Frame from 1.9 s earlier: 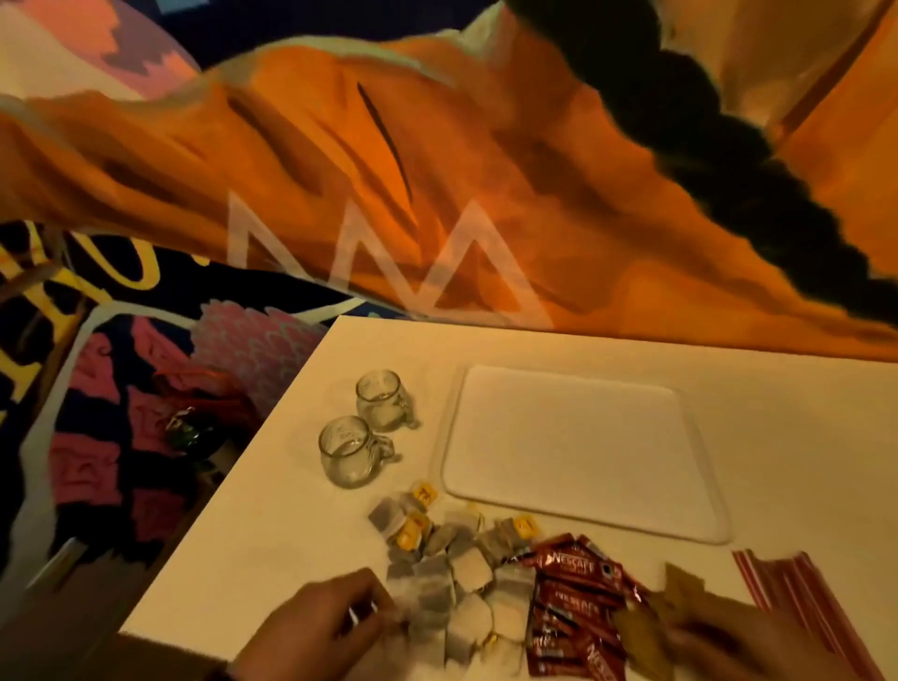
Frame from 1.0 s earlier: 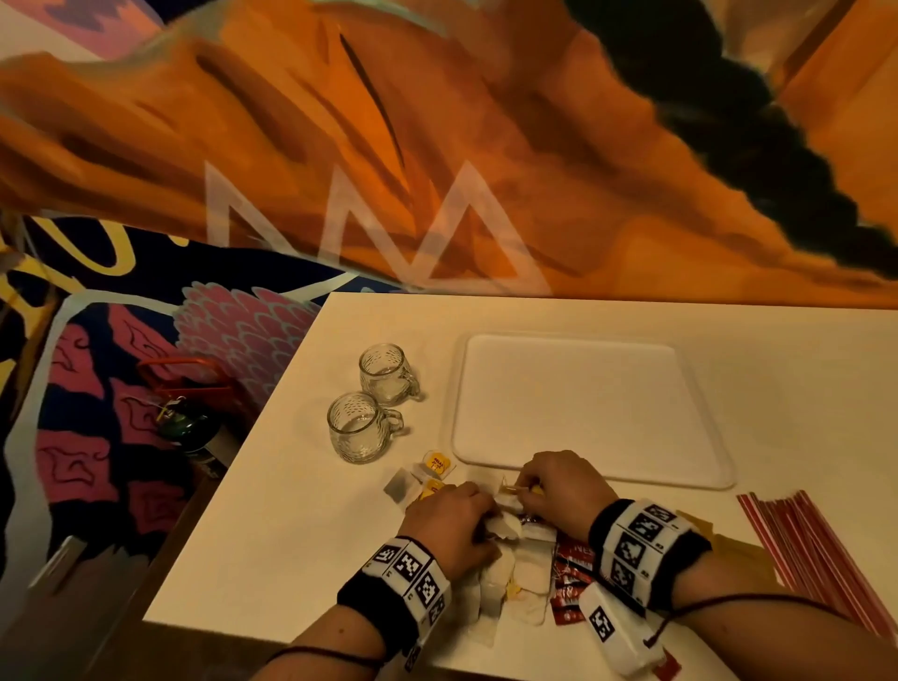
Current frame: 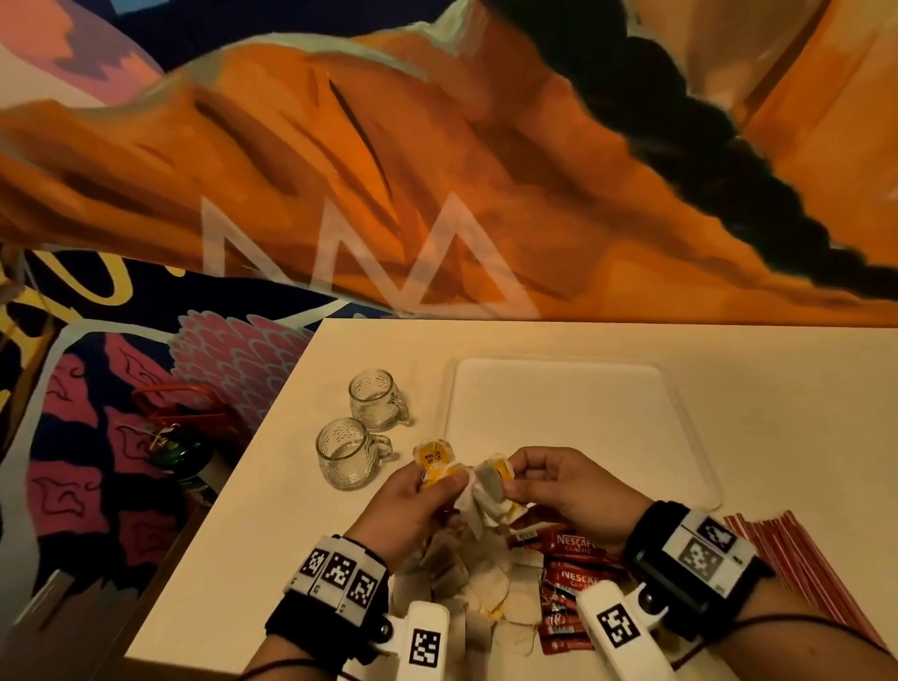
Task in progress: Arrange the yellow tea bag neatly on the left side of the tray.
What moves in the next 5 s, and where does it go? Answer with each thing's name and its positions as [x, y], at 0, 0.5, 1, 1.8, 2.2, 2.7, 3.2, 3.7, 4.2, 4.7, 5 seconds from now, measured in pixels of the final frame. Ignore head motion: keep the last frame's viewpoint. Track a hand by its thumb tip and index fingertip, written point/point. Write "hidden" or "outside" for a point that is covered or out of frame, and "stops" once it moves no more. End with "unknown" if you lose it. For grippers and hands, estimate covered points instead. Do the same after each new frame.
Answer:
yellow-tagged tea bag: [494, 477] [492, 488] [491, 464] [496, 434] [471, 408] [470, 364] stops
bunch of tea bags: [441, 473] [453, 482] [465, 493] [431, 457] [435, 422] [444, 408] [439, 402] [449, 392] [439, 392] [447, 392] [442, 410]
yellow-tagged tea bag: hidden hidden hidden hidden hidden hidden hidden [468, 406] [487, 382] [487, 392] [495, 407]
left hand: [460, 476]/[468, 478] [466, 489]/[477, 477] [497, 516]/[492, 494] [448, 458]/[449, 457] [450, 425]/[449, 424] [460, 405]/[459, 416] [447, 393]/[455, 397] [460, 382]/[466, 382] [465, 389]/[467, 380] [468, 388]/[469, 396] [442, 407]/[460, 417]
right hand: [502, 491]/[502, 486] [501, 500]/[499, 499] [507, 457]/[513, 466] [504, 424]/[496, 423] [479, 405]/[473, 395] [480, 362]/[477, 353] [450, 379]/[462, 388] [469, 405]/[472, 402] [489, 375]/[494, 373] [493, 382]/[494, 382] [501, 399]/[502, 400]

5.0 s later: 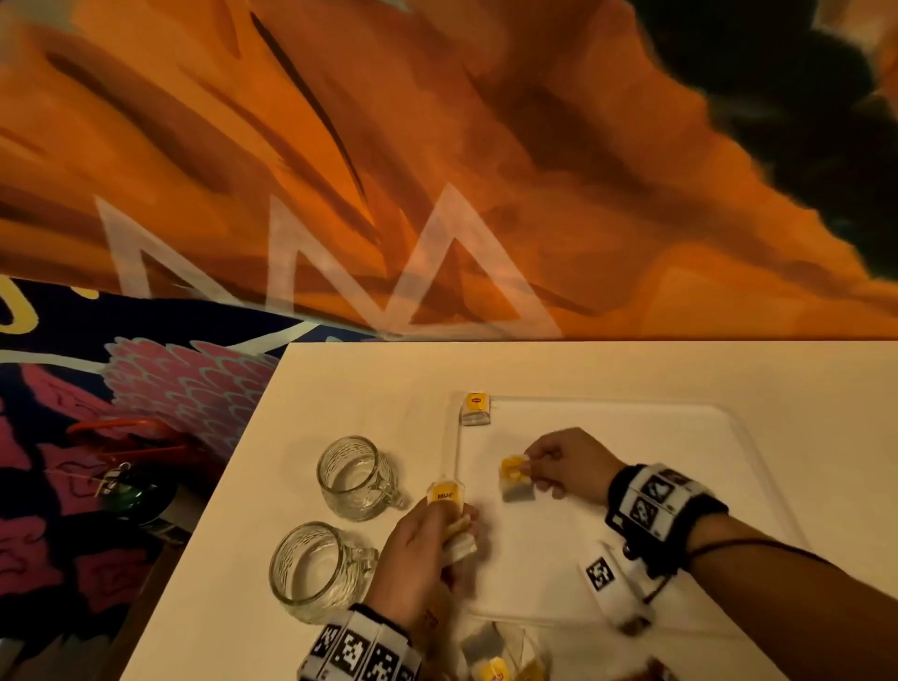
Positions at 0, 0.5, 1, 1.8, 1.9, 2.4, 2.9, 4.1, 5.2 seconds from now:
bunch of tea bags: [449, 508] [456, 505] [467, 500] [471, 512] [471, 510] [448, 498] [459, 504] hidden hidden
yellow-tagged tea bag: [516, 476] [504, 406] stops
yellow-tagged tea bag: hidden hidden hidden [505, 494] [504, 487] [537, 455] [530, 406] stops
yellow-tagged tea bag: hidden hidden hidden hidden hidden hidden hidden [488, 453] [472, 422]
left hand: [449, 505]/[476, 519] [465, 505]/[473, 507] [476, 494]/[483, 505] [499, 494]/[495, 484] [497, 491]/[496, 493] [457, 497]/[459, 475] [465, 498]/[460, 509] [462, 501]/[470, 468] [449, 507]/[466, 474]
right hand: [524, 468]/[525, 468] [508, 400]/[514, 399] [483, 441]/[483, 442] [516, 488]/[517, 484] [516, 482]/[516, 481] [544, 444]/[547, 448] [535, 400]/[543, 398] [492, 439]/[490, 441] [462, 487]/[455, 471]

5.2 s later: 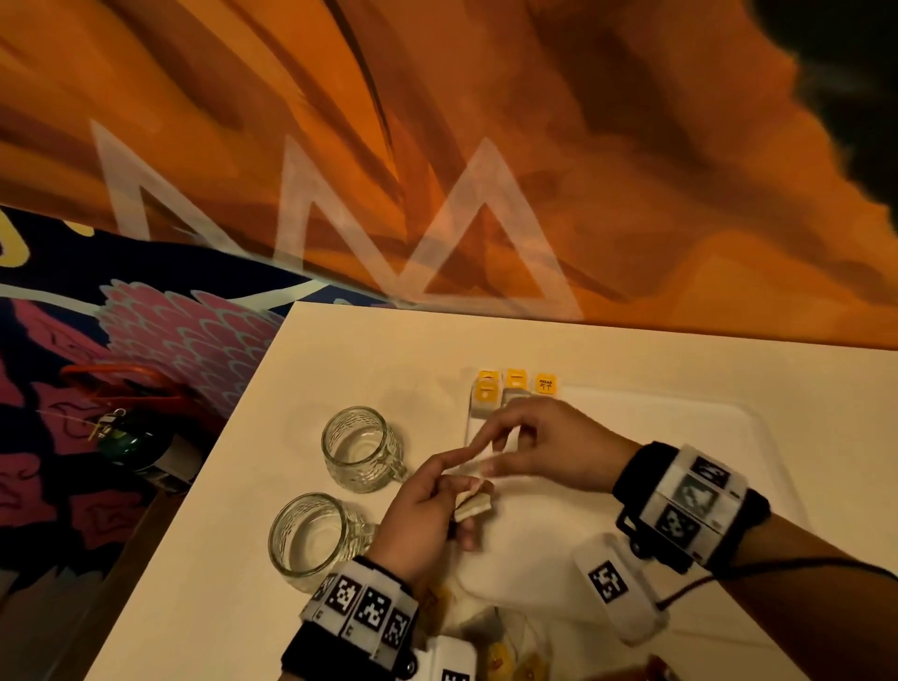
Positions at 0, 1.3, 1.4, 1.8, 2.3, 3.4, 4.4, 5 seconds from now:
yellow-tagged tea bag: [473, 506] [524, 418] [521, 406] [511, 383] hidden [516, 396] stops
bunch of tea bags: hidden hidden hidden hidden hidden [431, 658] outside [404, 663]
left hand: [459, 489]/[479, 457] [475, 498]/[477, 502] [474, 498]/[476, 499] [472, 492]/[474, 493] [485, 496]/[486, 494] [428, 653]/[441, 597] [460, 671]/[472, 675] [409, 663]/[412, 646]
right hand: [478, 472]/[471, 454] [526, 406]/[530, 405] [523, 393]/[527, 393] [488, 389]/[492, 381] [491, 395]/[492, 400] outside/[521, 676] outside/[491, 666] [473, 680]/[528, 674]

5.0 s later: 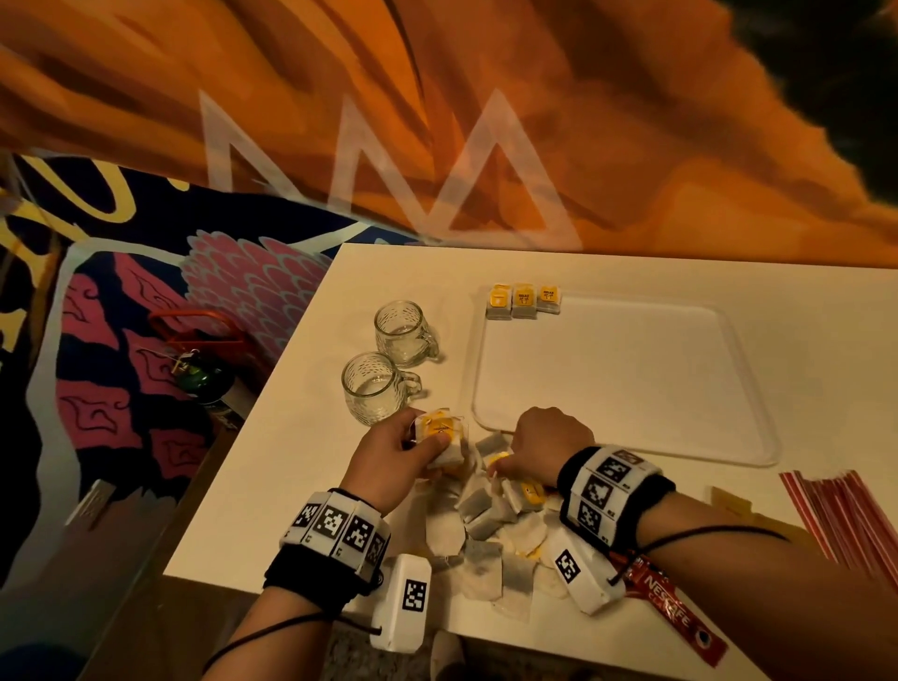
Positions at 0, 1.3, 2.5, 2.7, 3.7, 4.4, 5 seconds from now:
bunch of tea bags: [439, 435] [512, 367] [492, 353] [497, 350] [477, 348] [480, 355] [506, 351]
yellow-tagged tea bag: hidden hidden hidden hidden [509, 345] [499, 307] [499, 294]
left hand: [443, 436]/[445, 424] [516, 365]/[515, 366] [497, 349]/[501, 351] [506, 346]/[503, 349] [477, 345]/[483, 344] [483, 350]/[481, 351] [502, 352]/[491, 358]
right hand: [487, 466]/[526, 461] [530, 354]/[532, 350] [545, 300]/[555, 285] [517, 321]/[523, 321] [515, 337]/[513, 338] [504, 299]/[509, 298] [517, 342]/[520, 342]

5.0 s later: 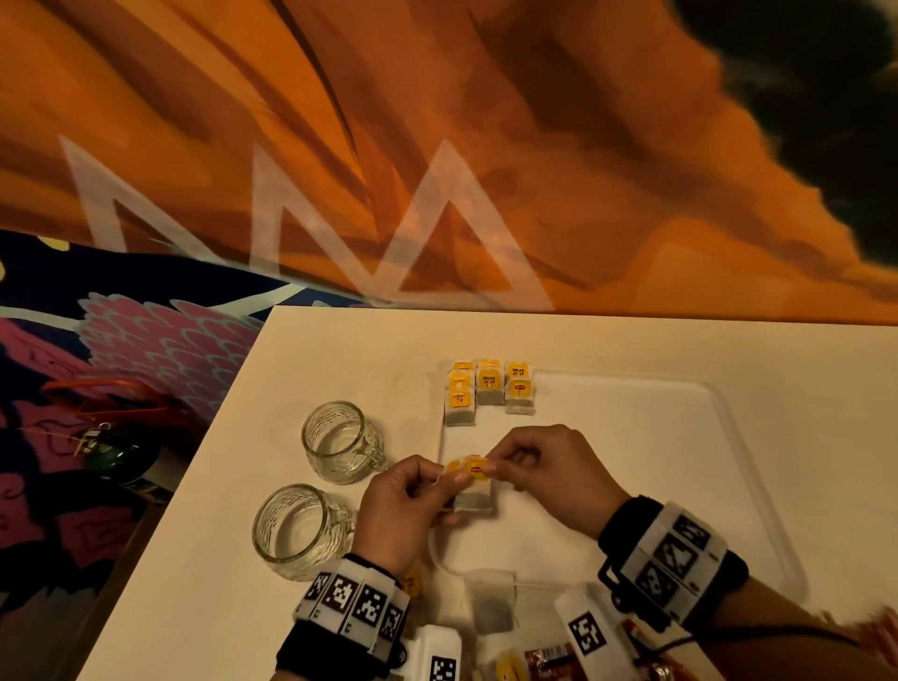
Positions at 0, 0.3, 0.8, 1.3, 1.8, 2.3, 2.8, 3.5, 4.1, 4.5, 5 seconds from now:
yellow-tagged tea bag: hidden [493, 464] [495, 443] [489, 466] [496, 439] [506, 426] [504, 451] [519, 413] stops
yellow-tagged tea bag: hidden [458, 472] [471, 470] [451, 456] [463, 468] [457, 464] [444, 453] [492, 412] stops
left hand: [465, 482]/[451, 490] [460, 476]/[452, 481] [466, 484]/[470, 470] [441, 451]/[445, 461] [465, 476]/[462, 446] [457, 473]/[458, 446] [444, 449]/[448, 451] [491, 407]/[484, 405] [474, 392]/[467, 390] [452, 508]/[449, 497] outside/[491, 656]
right hand: [483, 469]/[488, 470] [498, 448]/[501, 453] [494, 424]/[497, 429] [490, 474]/[479, 447] [493, 430]/[497, 437] [503, 413]/[505, 424] [501, 441]/[501, 442] [524, 416]/[529, 407] [526, 404]/[540, 387] [490, 538]/[493, 522] outside/[492, 658]

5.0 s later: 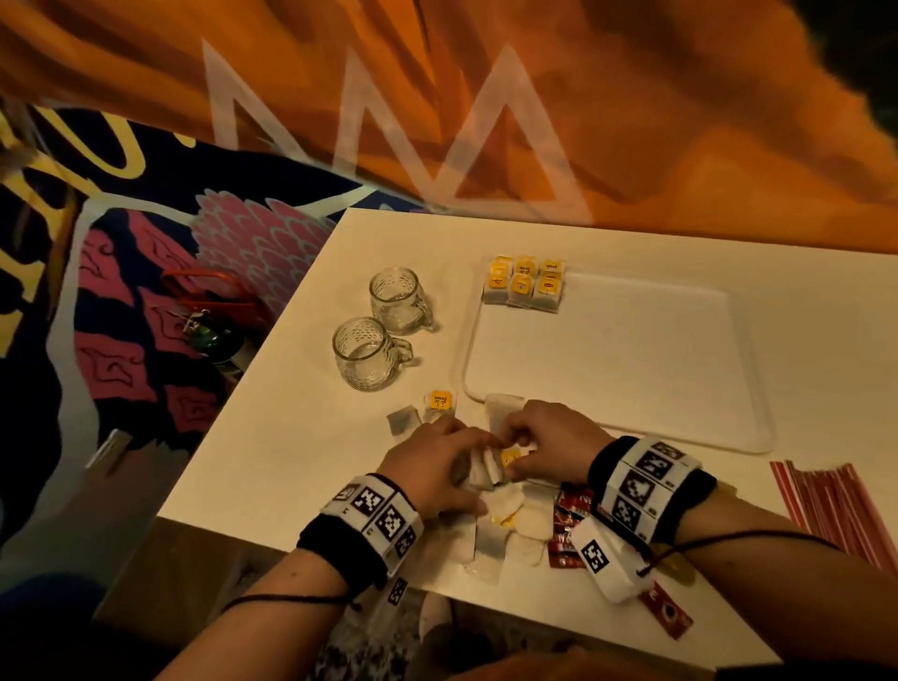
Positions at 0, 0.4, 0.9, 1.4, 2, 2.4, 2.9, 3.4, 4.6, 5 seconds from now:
yellow-tagged tea bag: [509, 459] [510, 465] [509, 415] [513, 428] [517, 418] [528, 412] [517, 389] [498, 338] [495, 282] [495, 282]
bunch of tea bags: [480, 466] [468, 459] [454, 399] [461, 400] [486, 410] [479, 402] [476, 386] [448, 351] [474, 346] [480, 340]
left hand: [487, 510]/[499, 441] [475, 473]/[482, 456] [465, 397]/[475, 384] [463, 390]/[477, 390] [518, 394]/[526, 408] [499, 399]/[511, 396] [501, 386]/[502, 389] [469, 346]/[476, 348] [493, 334]/[498, 334] [493, 316]/[499, 329]
right hand: [504, 476]/[500, 447] [513, 463]/[521, 454] [511, 410]/[505, 400] [523, 426]/[502, 382] [517, 412]/[518, 394] [534, 404]/[526, 399] [532, 384]/[533, 375] [510, 332]/[511, 326] [492, 348]/[503, 346] [503, 337]/[510, 347]

